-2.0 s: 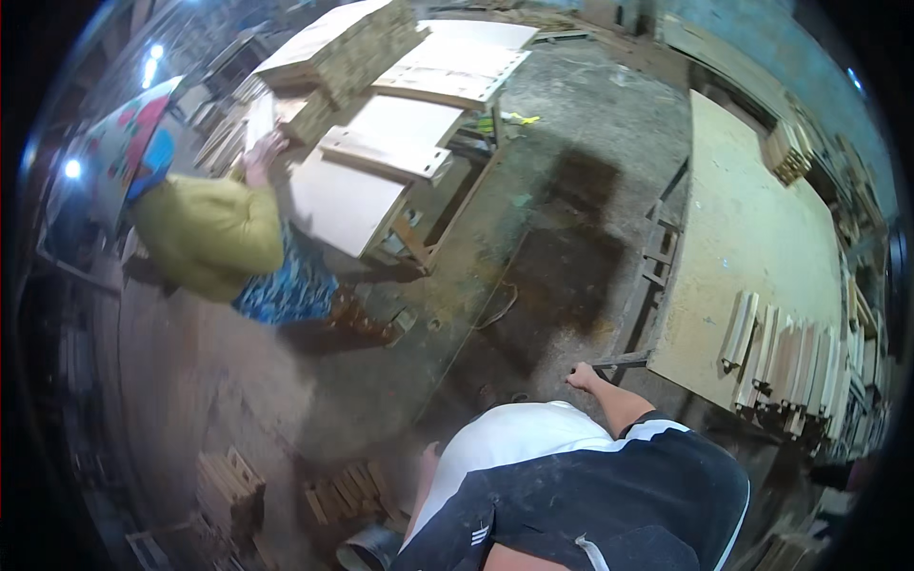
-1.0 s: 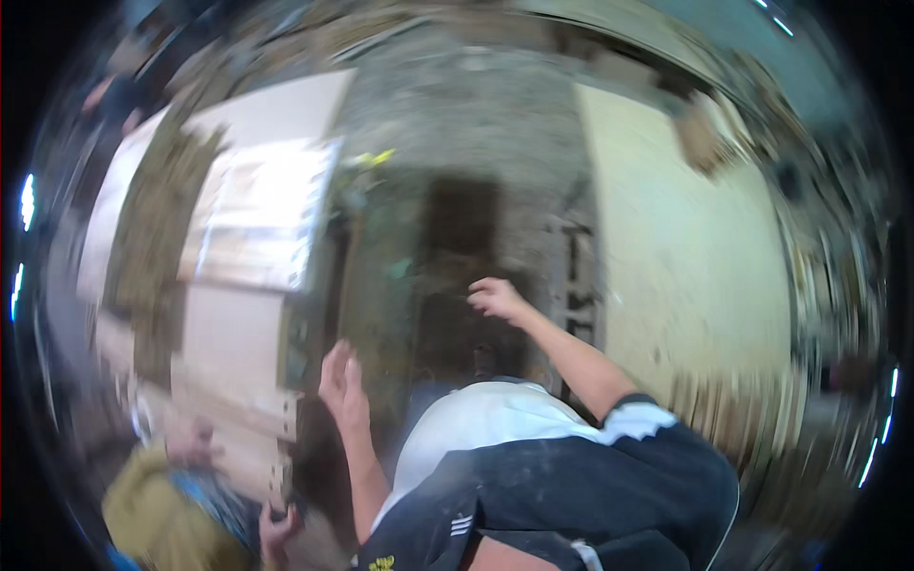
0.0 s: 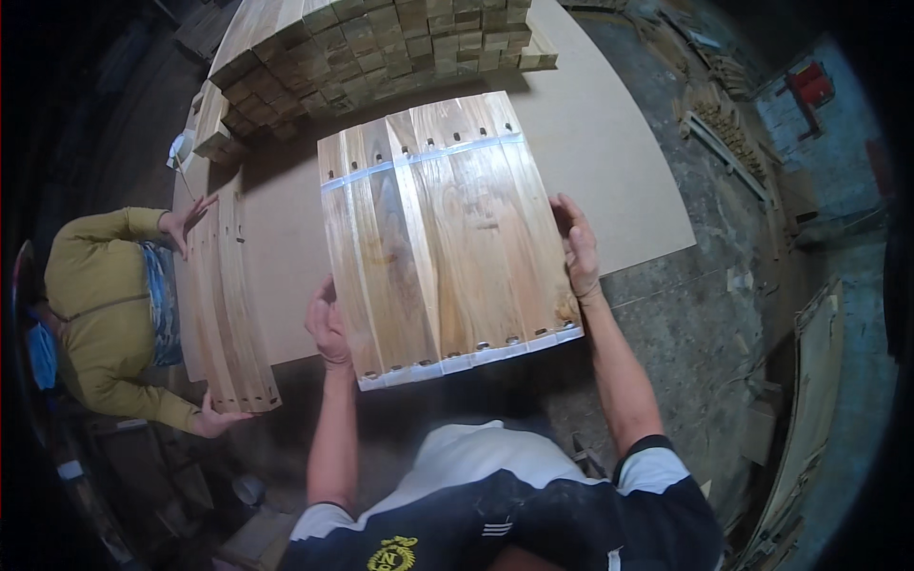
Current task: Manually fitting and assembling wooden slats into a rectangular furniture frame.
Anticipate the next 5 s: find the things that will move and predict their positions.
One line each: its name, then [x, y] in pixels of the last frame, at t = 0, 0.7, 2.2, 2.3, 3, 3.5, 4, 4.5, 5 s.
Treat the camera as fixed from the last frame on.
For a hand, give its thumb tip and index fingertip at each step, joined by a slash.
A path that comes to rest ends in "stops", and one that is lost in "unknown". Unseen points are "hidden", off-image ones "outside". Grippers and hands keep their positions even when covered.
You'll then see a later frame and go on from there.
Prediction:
bundle of taped wooden slats: [446, 236] [463, 259] [624, 280] [623, 281] [622, 275] [630, 271] [633, 268] [650, 255] [650, 255]
short wooden rail with tenons: hidden hidden hidden hidden [658, 425] [633, 439] [641, 442] [675, 345] [668, 332]
left hand: [314, 302]/[324, 278] [321, 268]/[323, 259] [623, 215]/[614, 215] [631, 218]/[620, 214] [668, 232]/[690, 221] [568, 276]/[613, 264] [577, 266]/[624, 262] [649, 291]/[663, 278] [647, 351]/[664, 327]
right hand: [573, 225]/[560, 197] [547, 228]/[539, 209] [608, 332]/[593, 359] [601, 329]/[580, 353] [572, 297]/[563, 295] [639, 452]/[626, 449] [638, 446]/[631, 447] [642, 352]/[656, 351] [615, 352]/[634, 342]

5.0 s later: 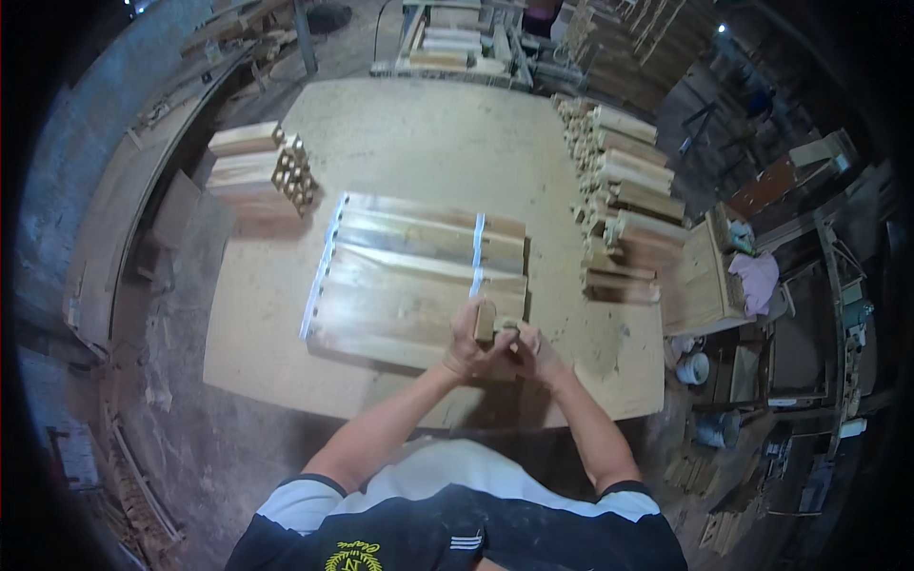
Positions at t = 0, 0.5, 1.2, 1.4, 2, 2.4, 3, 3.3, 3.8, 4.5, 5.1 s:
short wooden rail with tenons: [493, 328] [463, 328] stops
thick wooden rail with tenons: [246, 138] [246, 138] [249, 140] [244, 143] [318, 292] [320, 297] [306, 290] [309, 285] [328, 269] [301, 245] [293, 256]
left hand: [511, 333]/[491, 305] [420, 289]/[384, 237] [257, 141]/[251, 105] [250, 147]/[256, 125] [308, 312]/[302, 307] [298, 298]/[326, 290] [296, 289]/[309, 287] [288, 282]/[307, 283] [270, 303]/[280, 302] [333, 258]/[310, 226] [313, 261]/[294, 239]
right hand: [504, 354]/[499, 336] [518, 384]/[532, 369] [430, 395]/[439, 387] [408, 383]/[418, 373] [314, 327]/[313, 328] [320, 358]/[338, 326] [299, 359]/[325, 319] [321, 338]/[345, 303] [353, 268]/[361, 229] [299, 256]/[294, 214] [335, 285]/[346, 250]

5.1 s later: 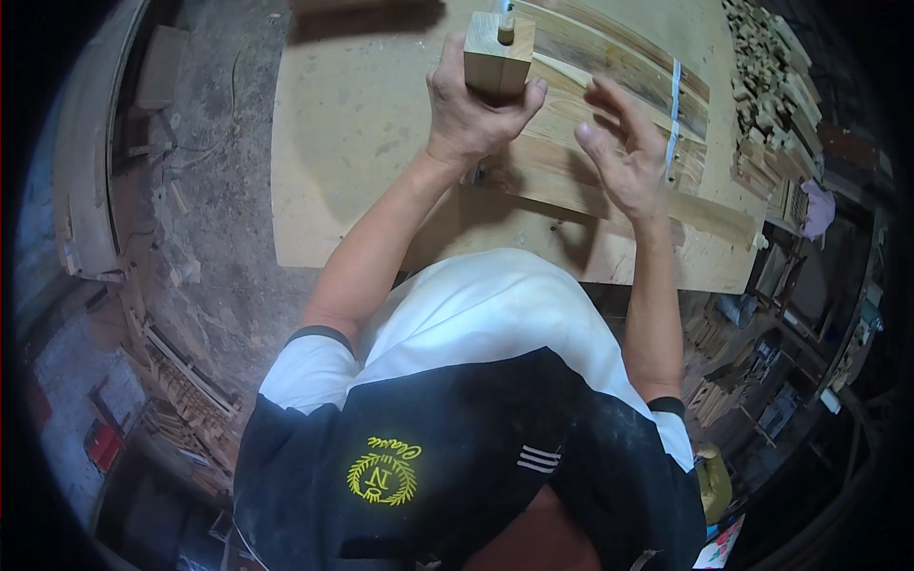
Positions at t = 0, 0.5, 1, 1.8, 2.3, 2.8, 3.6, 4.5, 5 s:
short wooden rail with tenons: [711, 218] [711, 218] [711, 218] [711, 218] [711, 218] [711, 218] [726, 249] [763, 66] outside
thick wooden rail with tenons: [496, 69] [511, 129] [515, 143] [515, 143] [515, 143] [515, 143] [607, 190] outside outside
long wooden slat with mortises: [571, 188] [571, 188] [571, 188] [571, 188] [571, 188] [571, 188] [636, 200] outside outside
long wooden slat with mortises: [568, 160] [568, 160] [568, 160] [614, 252] [702, 153] [702, 187] [727, 206] [704, 54] outside
left hand: [541, 83]/[498, 41] [557, 158]/[518, 90] [501, 148]/[454, 72] [433, 243]/[456, 240] [491, 88]/[488, 77] [498, 99]/[491, 37] [745, 221]/[694, 107] [658, 36]/[674, 14] [675, 5]/outside
right hand: [578, 129]/[596, 80] [504, 150]/[514, 83] [606, 173]/[651, 117] [735, 286]/[729, 272] [800, 237]/[803, 231] [785, 237]/[783, 229] [781, 235]/[776, 221] [789, 235]/[806, 213] [697, 251]/[697, 242]

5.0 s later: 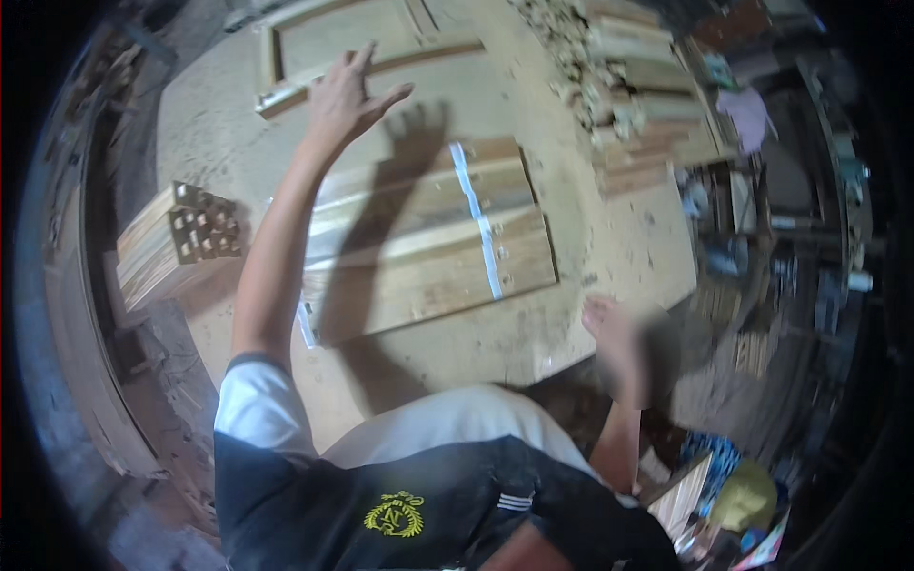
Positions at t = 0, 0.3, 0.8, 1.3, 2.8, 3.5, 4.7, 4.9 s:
long wooden slat with mortises: [332, 40] [310, 26] stops
long wooden slat with mortises: [436, 293] [436, 293] [431, 290] [467, 352] [414, 322] stops
long wooden slat with mortises: [428, 263] [428, 263] [423, 262] [464, 315] [402, 301] stops
short wooden rail with tenons: hidden hidden hidden hidden [593, 274] [563, 305] [542, 328] [542, 328]
thick wooden rail with tenons: hidden hidden hidden hidden hidden hidden [192, 390] [225, 417]
left hand: [407, 86]/[374, 39] [290, 263]/[253, 248] [277, 318]/[290, 299] [292, 403]/[273, 378] [581, 271]/[539, 209] [591, 307]/[552, 286] [213, 430]/[212, 414] [219, 446]/[217, 418]
right hand: [586, 314]/[588, 298] [567, 296]/[570, 278] [540, 261]/[537, 239] [591, 330]/[596, 276] [549, 281]/[542, 253] [544, 295]/[552, 293] [429, 375]/[421, 352] [308, 411]/[267, 383]

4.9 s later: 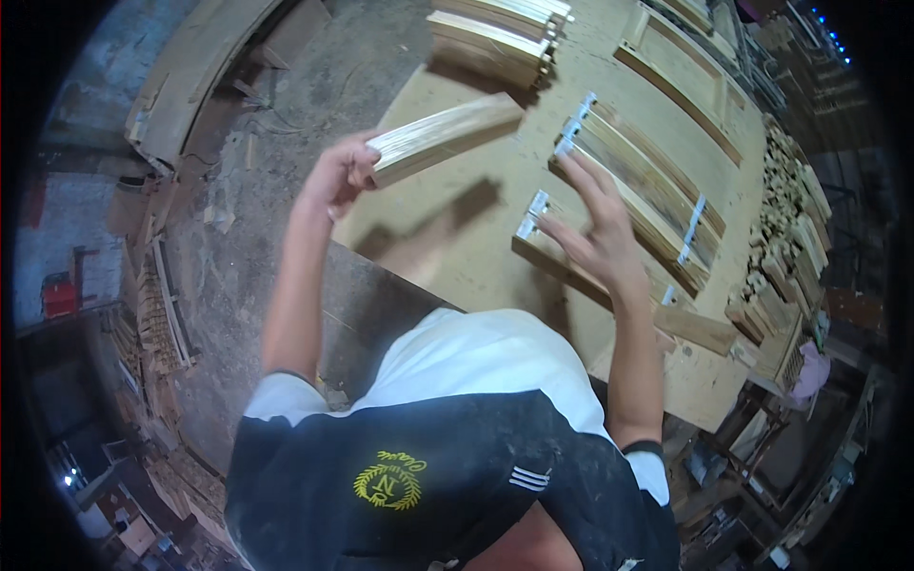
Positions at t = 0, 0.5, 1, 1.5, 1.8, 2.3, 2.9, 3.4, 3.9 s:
long wooden slat with mortises: [578, 271] [578, 271] [578, 271] [578, 271] [578, 271] [578, 271] [578, 271] [601, 282] [626, 294]
long wooden slat with mortises: [583, 240] [583, 240] [583, 240] [583, 240] [619, 257] [686, 254] [681, 282] [680, 300] [677, 287]
thick wooden rail with tenons: [443, 137] [567, 199] [592, 226] [562, 221] [562, 221] [562, 221] [562, 221] [570, 231] [579, 241]
left hand: [382, 147]/[404, 134] [630, 168]/[614, 149] [604, 231]/[604, 209] [520, 158]/[516, 174] [550, 173]/[535, 199] [513, 212]/[567, 165] [596, 213]/[594, 165] [587, 240]/[595, 197] [693, 336]/[724, 225]
right hand: [548, 215]/[566, 161] [549, 226]/[565, 195] [544, 245]/[556, 216] [687, 356]/[687, 353] [695, 314]/[695, 312] [789, 353]/[783, 337] [772, 374]/[774, 358] [767, 380]/[772, 363] [765, 372]/[771, 354]

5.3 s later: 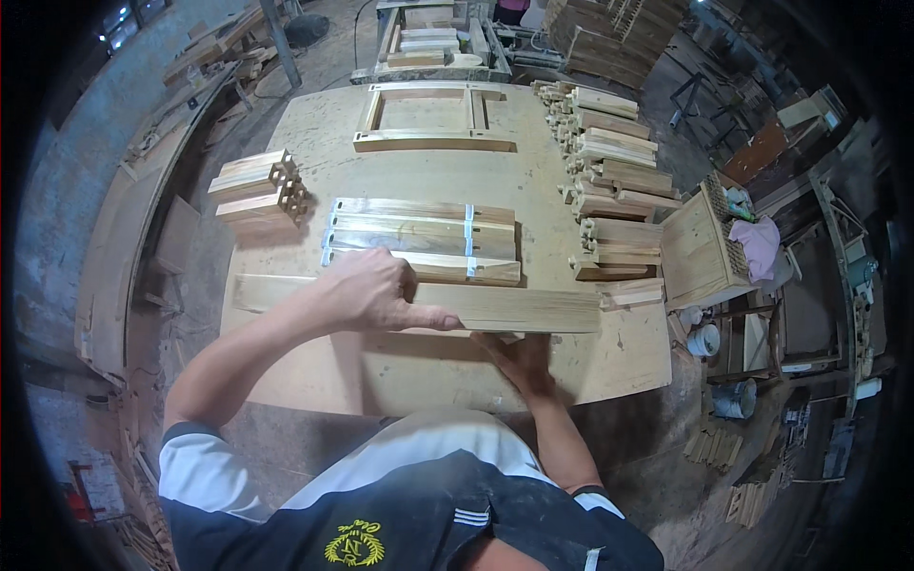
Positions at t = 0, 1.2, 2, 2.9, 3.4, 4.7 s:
long wooden slat with mortises: [421, 331] [448, 92] [448, 92] hidden hidden hidden
long wooden slat with mortises: [421, 304] [439, 131] [439, 131] [439, 131] [439, 131] hidden
short wooden rail with tenons: [507, 338] hidden [515, 116] hidden hidden hidden
short wooden rail with tenons: [631, 294] [631, 294] [626, 295] [570, 321] [474, 223] [470, 221]
left hand: [451, 323]/[384, 304] [437, 245]/[431, 209] [457, 386]/[445, 353] [532, 359]/[532, 349] [444, 174]/[456, 184] [476, 196]/[475, 185]
right hand: [472, 334]/[494, 303] [452, 412]/[444, 413] [625, 283]/[639, 295] [600, 310]/[590, 301] [498, 363]/[492, 346] [530, 384]/[528, 364]

